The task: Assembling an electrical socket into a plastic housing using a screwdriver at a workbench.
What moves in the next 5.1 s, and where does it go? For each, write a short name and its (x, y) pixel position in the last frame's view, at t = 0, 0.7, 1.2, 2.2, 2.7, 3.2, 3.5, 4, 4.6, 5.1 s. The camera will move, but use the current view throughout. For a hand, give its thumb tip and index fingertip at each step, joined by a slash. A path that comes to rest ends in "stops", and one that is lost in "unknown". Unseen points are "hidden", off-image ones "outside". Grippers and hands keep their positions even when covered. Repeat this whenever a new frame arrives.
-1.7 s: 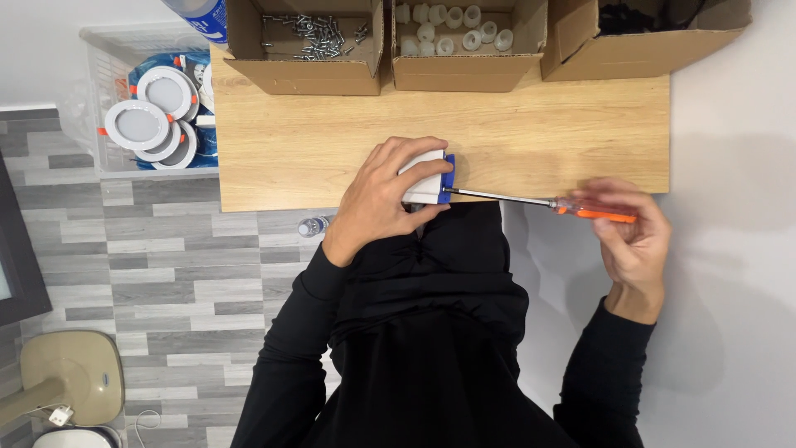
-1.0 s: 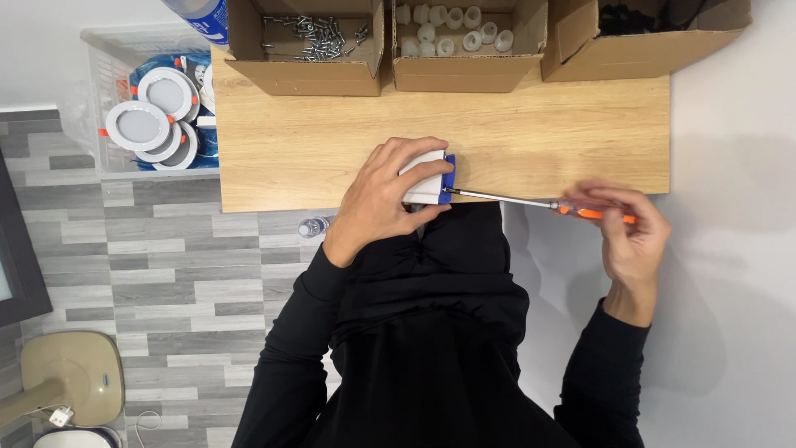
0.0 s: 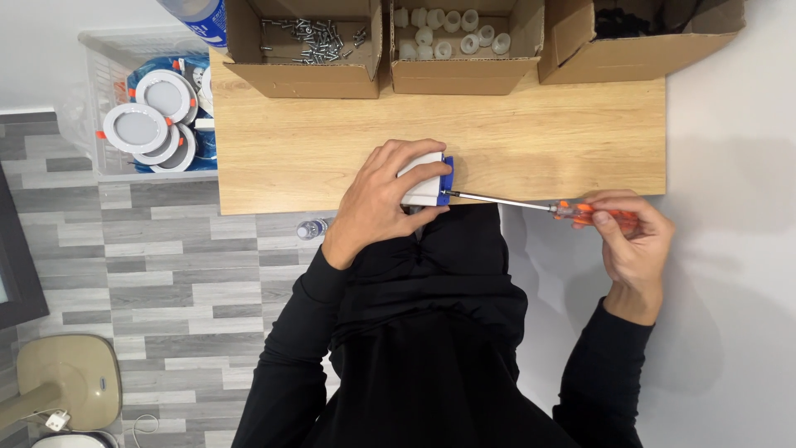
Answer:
orange-handled screwdriver: (553, 209) (553, 213) (551, 217) (567, 212) (580, 212) (586, 207) (582, 207) (580, 206) (565, 202) (561, 208)
left hand: (449, 204)/(448, 168) (448, 203)/(448, 168) (450, 203)/(448, 168) (452, 203)/(452, 199) (345, 67)/(353, 73) (425, 147)/(415, 126) (451, 199)/(442, 154) (451, 205)/(439, 169) (445, 197)/(445, 180) (442, 198)/(447, 181)
right hand: (595, 212)/(596, 209) (592, 219)/(601, 212) (605, 202)/(593, 208) (615, 229)/(632, 230) (632, 230)/(648, 233) (637, 234)/(658, 228) (653, 215)/(660, 204) (660, 213)/(661, 206) (639, 214)/(642, 202) (629, 211)/(624, 207)

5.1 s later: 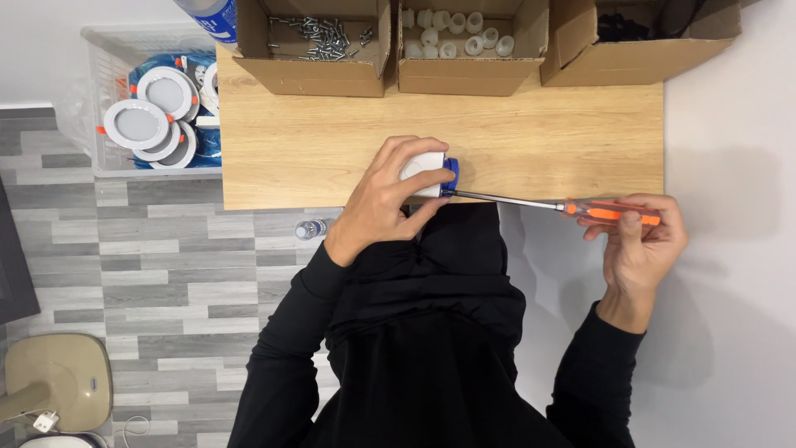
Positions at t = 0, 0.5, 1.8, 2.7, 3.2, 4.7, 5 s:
orange-handled screwdriver: (562, 207) (558, 208) (553, 207) (548, 213) (548, 211) (558, 205) (562, 209)
right hand: (630, 209)/(624, 207) (598, 226)/(619, 214) (593, 223)/(610, 210) (604, 196)/(578, 211) (606, 219)/(592, 201) (606, 205)/(606, 199) (605, 229)/(615, 224)

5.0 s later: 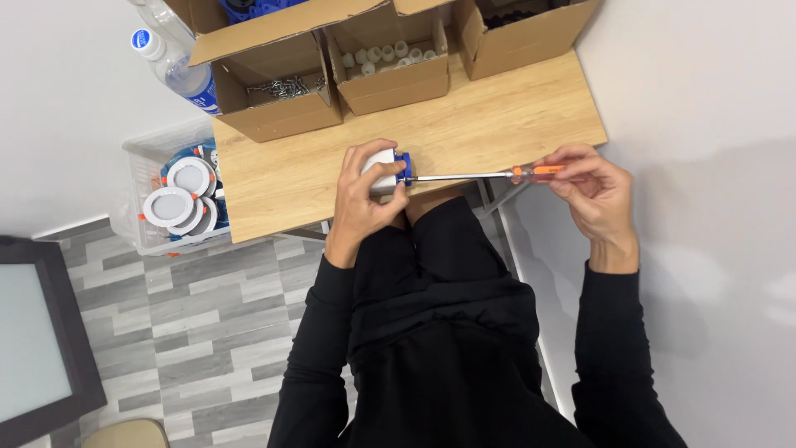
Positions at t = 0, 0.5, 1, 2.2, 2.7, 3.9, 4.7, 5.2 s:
blue and black socket: (404, 168) (401, 170) (398, 170) (401, 163) (402, 160) (404, 154) stops
small metal screw: hidden hidden hidden hidden (405, 171) (411, 182) (411, 186) (415, 193)
left hand: (404, 183)/(405, 168) (402, 175)/(403, 170) (279, 73)/(265, 95) (411, 187)/(393, 163) (407, 179)/(403, 159) (400, 172)/(406, 154) stops
right hand: (550, 180)/(558, 174) (555, 185)/(566, 184) (569, 185)/(579, 187) (582, 169)/(596, 161) (561, 152)/(573, 145) (539, 159)/(543, 151) (545, 172)/(550, 157) (552, 164)/(555, 154)

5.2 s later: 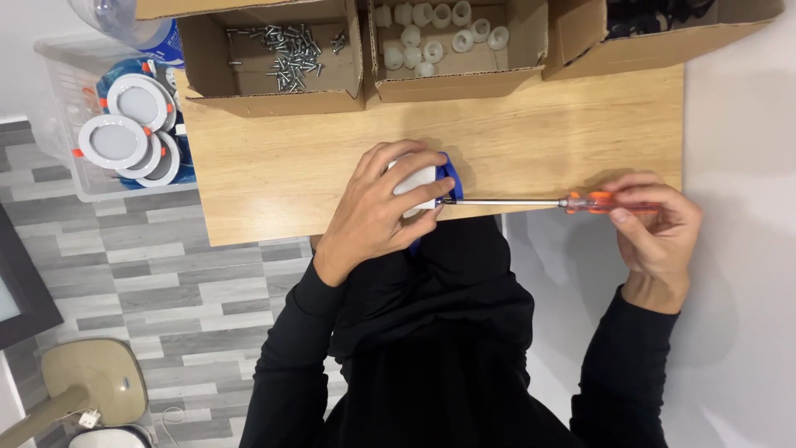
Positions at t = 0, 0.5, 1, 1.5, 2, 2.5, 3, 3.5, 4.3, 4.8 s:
orange-handled screwdriver: (561, 203) (561, 203) (561, 202) (561, 204) (564, 205) (582, 200) (570, 130) (544, 126) (538, 128) (559, 129)
white plastic housing: (415, 185) (414, 185) (415, 185) (416, 183) (418, 182) (417, 184) (421, 182) (425, 181) (431, 191) (447, 185)
blue and black socket: (449, 178) (449, 178) (449, 178) (451, 177) (452, 178) (449, 179) (453, 180) (449, 179) (454, 183) (492, 197)
left hand: (441, 201)/(449, 186) (442, 200)/(451, 185) (444, 199)/(451, 184) (438, 199)/(451, 185) (444, 198)/(451, 187) (456, 194)/(450, 195) (321, 70)/(305, 75) (471, 225)/(461, 136) (471, 215)/(479, 158) (498, 240)/(514, 188)
right hand: (614, 211)/(622, 199) (608, 212)/(624, 201) (607, 208)/(617, 200) (609, 205)/(609, 196) (615, 216)/(614, 199) (643, 217)/(645, 197) (607, 138)/(618, 127) (566, 140)/(579, 127) (560, 140)/(576, 127) (525, 173)/(517, 160)

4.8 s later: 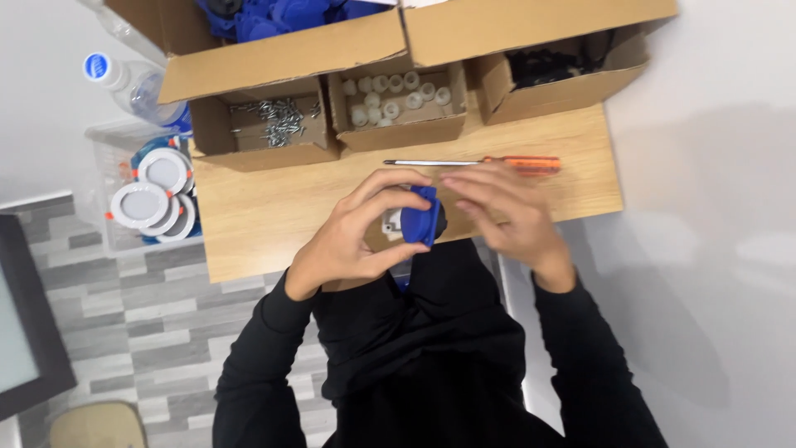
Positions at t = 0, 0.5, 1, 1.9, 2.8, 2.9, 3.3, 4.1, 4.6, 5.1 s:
orange-handled screwdriver: (479, 163) (479, 163) (479, 163) (497, 98) (367, 6) (370, 3) (361, 0) (344, 7) (328, 25) (332, 39)
blue and black socket: (422, 217) (422, 182) (238, 46) outside outside outside outside outside outside outside
black rubber gasket: hidden (467, 185) (570, 64) hidden hidden hidden hidden hidden hidden hidden
left hand: (432, 253)/(434, 206) (431, 218)/(422, 167) (220, 156)/outside outside outside outside outside outside outside outside
right hand: (455, 198)/(443, 187) (508, 157)/(502, 165) (624, 61)/(615, 55) (523, 107)/(511, 95) outside/(382, 2) outside outside/(375, 2) outside (381, 22)/(338, 12) (386, 23)/(346, 29)

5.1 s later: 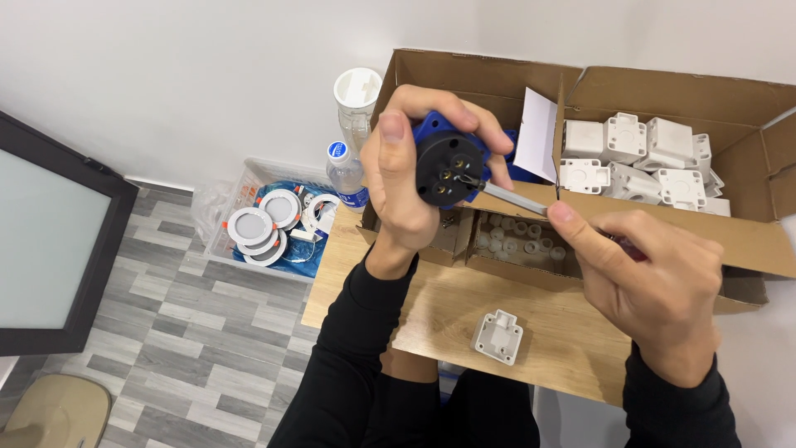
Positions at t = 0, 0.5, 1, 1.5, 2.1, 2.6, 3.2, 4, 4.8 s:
orange-handled screwdriver: (553, 215) (536, 213) (528, 213) (532, 217) (519, 230) (545, 224) (703, 209) hidden outside
blue and black socket: (449, 161) (449, 154) (440, 150) (441, 152) (444, 146) (431, 143) (442, 124) (454, 118) (452, 135)
left hand: (395, 122)/(463, 124) (395, 112)/(467, 122) (392, 102)/(457, 118) (386, 108)/(456, 118) (399, 104)/(461, 116) (380, 100)/(448, 109) (406, 127)/(448, 74) (401, 125)/(458, 47) (413, 174)/(452, 80)
right hand: (581, 212)/(558, 209) (572, 218)/(542, 205) (554, 223)/(532, 203) (572, 216)/(536, 212) (531, 247)/(513, 219) (555, 235)/(543, 205) (699, 217)/(707, 184) outside outside/(761, 224)

